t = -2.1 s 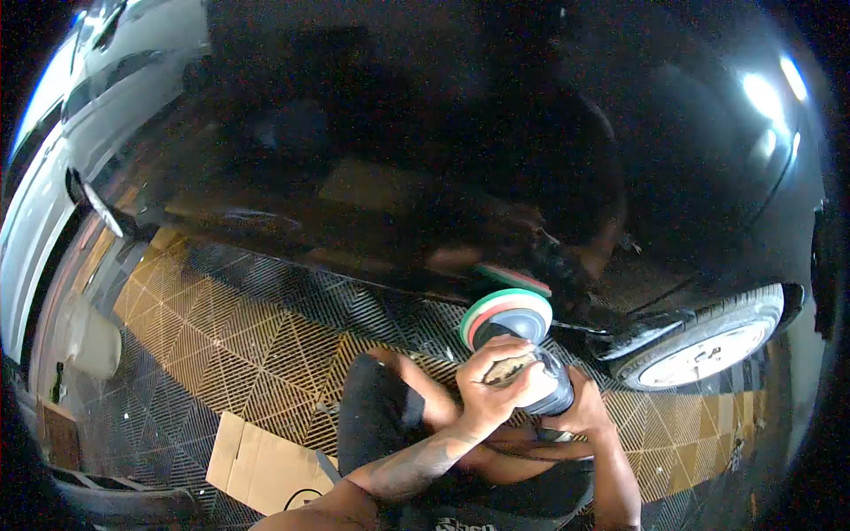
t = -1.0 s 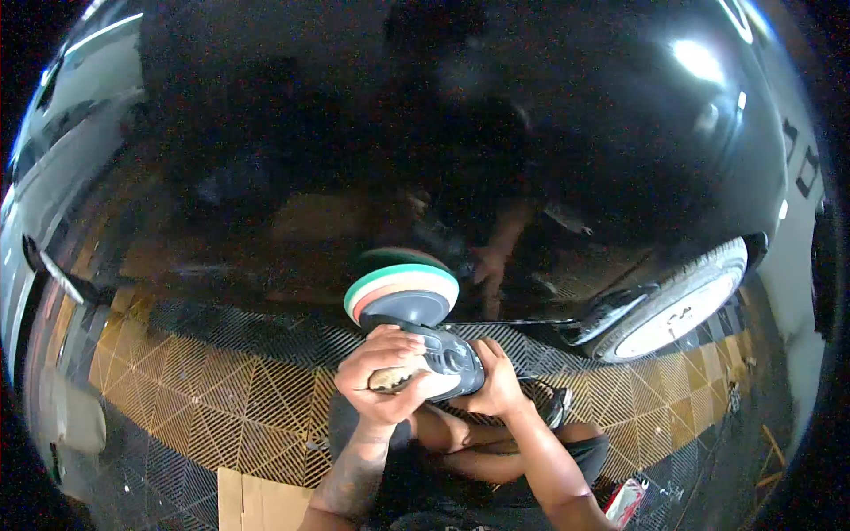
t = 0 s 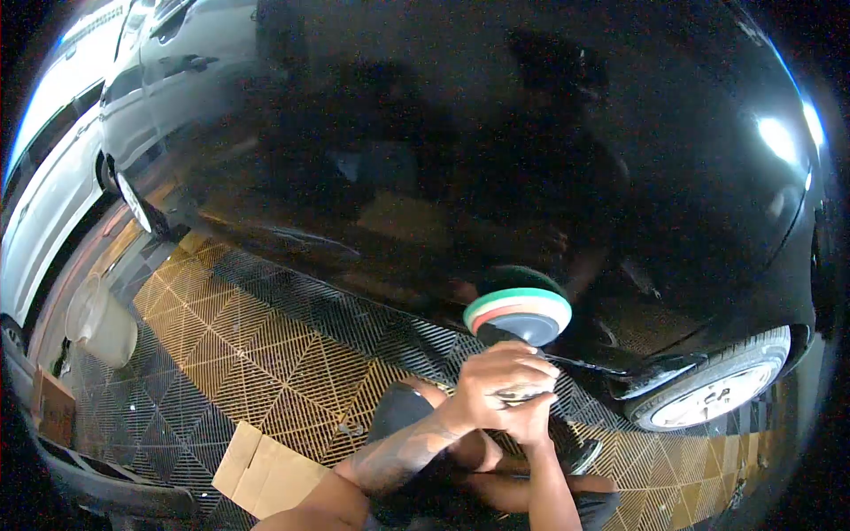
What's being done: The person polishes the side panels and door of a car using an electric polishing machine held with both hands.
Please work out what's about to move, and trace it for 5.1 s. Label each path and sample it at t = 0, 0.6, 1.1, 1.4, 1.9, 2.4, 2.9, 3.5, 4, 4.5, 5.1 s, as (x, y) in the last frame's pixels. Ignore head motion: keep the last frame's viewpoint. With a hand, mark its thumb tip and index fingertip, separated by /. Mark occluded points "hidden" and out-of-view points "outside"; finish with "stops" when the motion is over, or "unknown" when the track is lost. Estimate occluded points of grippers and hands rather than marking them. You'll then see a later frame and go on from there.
electric polisher with green pad: (518, 350) (388, 317) (608, 360) (645, 363) (443, 307) (367, 265) (647, 339) (464, 254) (321, 276) (566, 327) (578, 353)
left hand: (548, 398)/(548, 381) (369, 335)/(353, 313) (651, 416)/(660, 396) (669, 426)/(693, 394) (449, 352)/(440, 317) (325, 267)/(318, 231) (696, 398)/(708, 370) (474, 274)/(476, 228) (250, 272)/(257, 245) (615, 386)/(612, 353) (618, 401)/(625, 378)
right hand: (491, 410)/(513, 373) (411, 378)/(433, 336) (546, 415)/(569, 385) (566, 420)/(585, 392) (424, 383)/(454, 345) (380, 359)/(414, 315) (569, 428)/(596, 389) (438, 363)/(470, 317) (365, 345)/(390, 299) (521, 406)/(551, 361) (535, 418)/(555, 378)

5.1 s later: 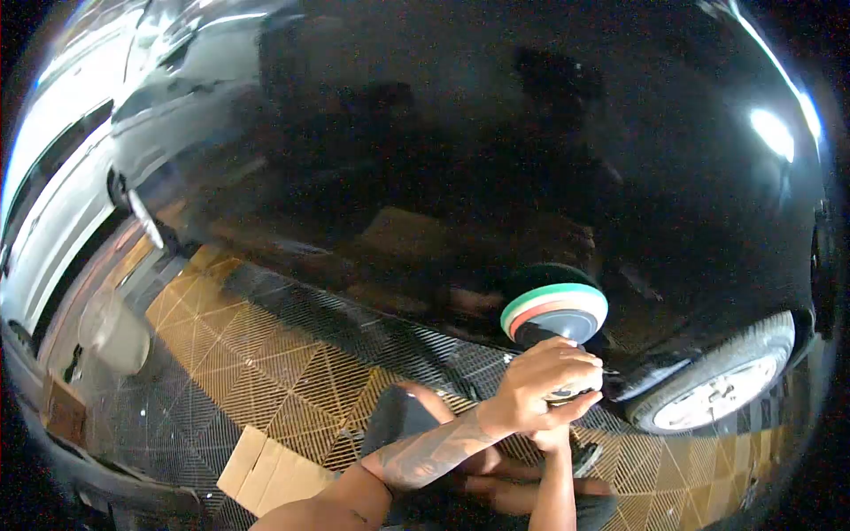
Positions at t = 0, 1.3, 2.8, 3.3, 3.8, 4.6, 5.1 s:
electric polisher with green pad: (555, 350) (432, 361) (458, 361) (311, 301) (507, 316) (266, 230) (457, 273)
left hand: (592, 395)/(596, 371) (413, 370)/(396, 349) (442, 370)/(430, 352) (265, 295)/(267, 280) (533, 374)/(527, 327) (199, 194)/(205, 173) (448, 250)/(442, 208)
right hand: (520, 417)/(541, 378) (454, 423)/(470, 382) (474, 424)/(495, 384) (356, 360)/(367, 315) (474, 401)/(499, 359) (337, 342)/(373, 281) (444, 399)/(460, 382)

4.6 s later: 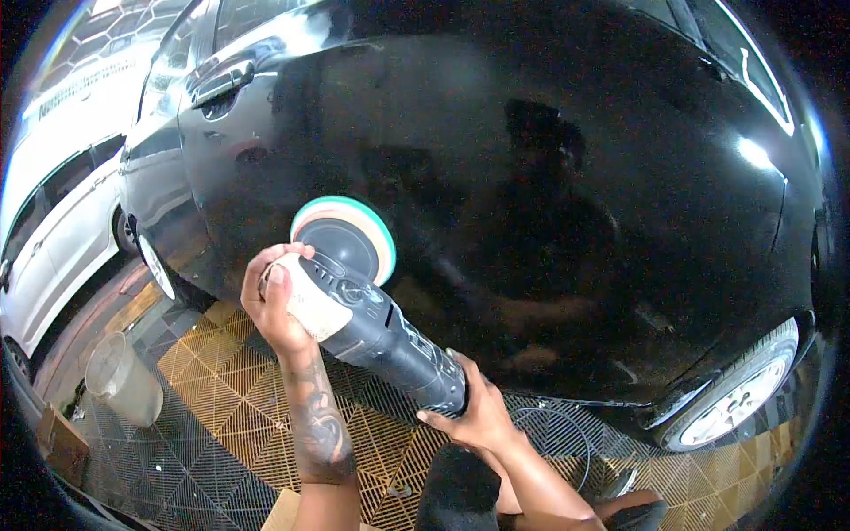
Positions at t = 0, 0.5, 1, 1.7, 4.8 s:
electric polisher with green pad: (356, 311) (538, 342) (631, 318) (354, 233) hidden
left hand: (284, 272)/(286, 247) (580, 336)/(574, 303) (715, 313)/(714, 275) (261, 123)/(285, 107) unknown
right hand: (422, 413)/(453, 353) (511, 450)/(522, 433) (558, 437)/(576, 423) (428, 391)/(452, 366) unknown

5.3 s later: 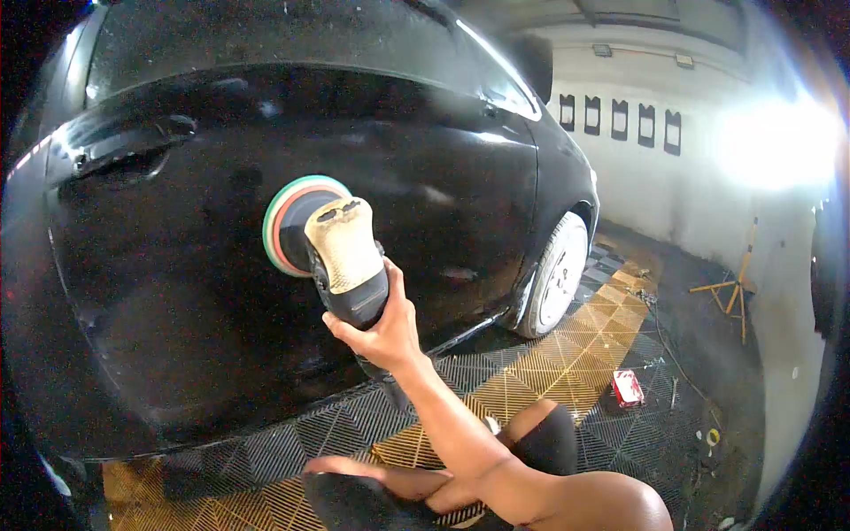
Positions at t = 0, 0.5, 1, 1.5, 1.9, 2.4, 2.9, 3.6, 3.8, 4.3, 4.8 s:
electric polisher with green pad: hidden (453, 254) (397, 258) (333, 283) (392, 272) (480, 253) (537, 221) (558, 189) (558, 204) (562, 188) (558, 205)

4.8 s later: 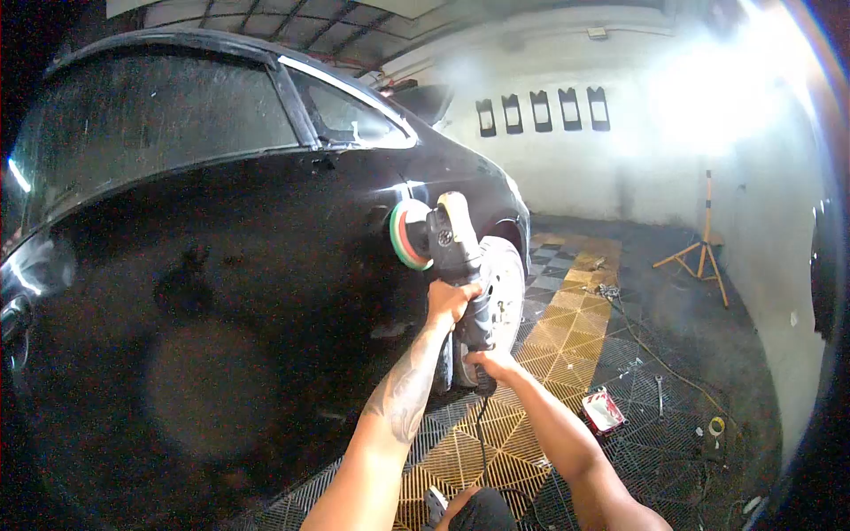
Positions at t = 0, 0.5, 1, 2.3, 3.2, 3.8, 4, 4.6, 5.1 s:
electric polisher with green pad: (452, 252) (441, 254) (449, 245) (455, 251) (459, 228) (455, 232) (456, 229) (445, 227) (454, 217)
left hand: (480, 287)/(471, 282) (472, 290)/(463, 286) (479, 280)/(465, 279) (480, 284)/(471, 280) (483, 262)/(472, 265) (480, 267)/(469, 269) (481, 265)/(468, 267) (473, 267)/(463, 264) (477, 255)/(464, 259)
right hand: (465, 359)/(463, 365) (455, 367)/(458, 367) (457, 353)/(461, 359) (469, 356)/(469, 357) (472, 340)/(474, 343) (470, 344)/(472, 349) (471, 344)/(472, 345) (464, 343)/(465, 348) (464, 333)/(466, 338)

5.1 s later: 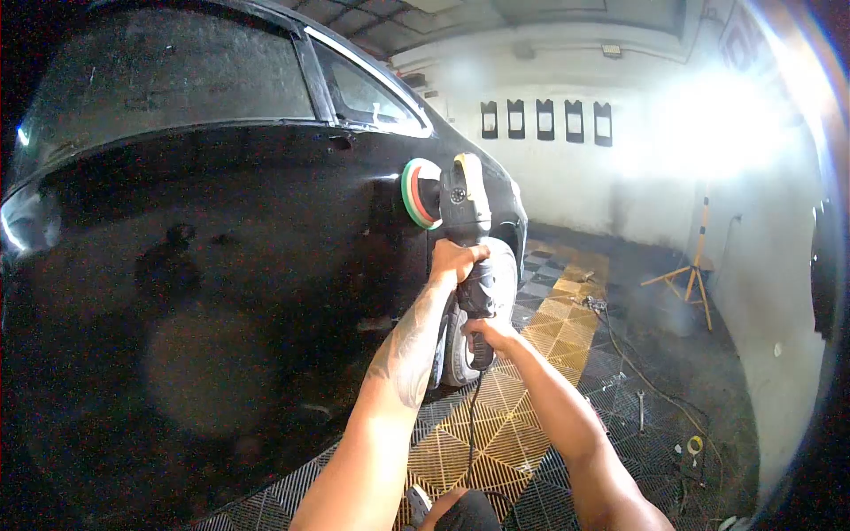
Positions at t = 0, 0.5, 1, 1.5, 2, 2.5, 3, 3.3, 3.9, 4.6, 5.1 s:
electric polisher with green pad: (464, 212) (466, 219) (458, 245) (459, 256) (455, 216) (464, 216) (456, 232) (452, 236) (455, 226) (465, 215) (461, 214)
left hand: (484, 253)/(469, 256) (488, 257)/(475, 258) (481, 287)/(469, 279) (483, 295)/(472, 283) (478, 255)/(462, 257) (479, 259)/(467, 257) (479, 274)/(464, 271) (478, 278)/(469, 270) (486, 267)/(477, 259) (484, 256)/(471, 255) (478, 255)/(467, 255)
right hand: (463, 331)/(463, 336) (466, 334)/(467, 340) (458, 355)/(458, 363) (462, 364)/(463, 366) (456, 334)/(457, 340) (456, 335)/(458, 339) (455, 352)/(457, 348) (463, 353)/(463, 349) (471, 344)/(474, 345) (466, 336)/(466, 339) (464, 333)/(463, 338)

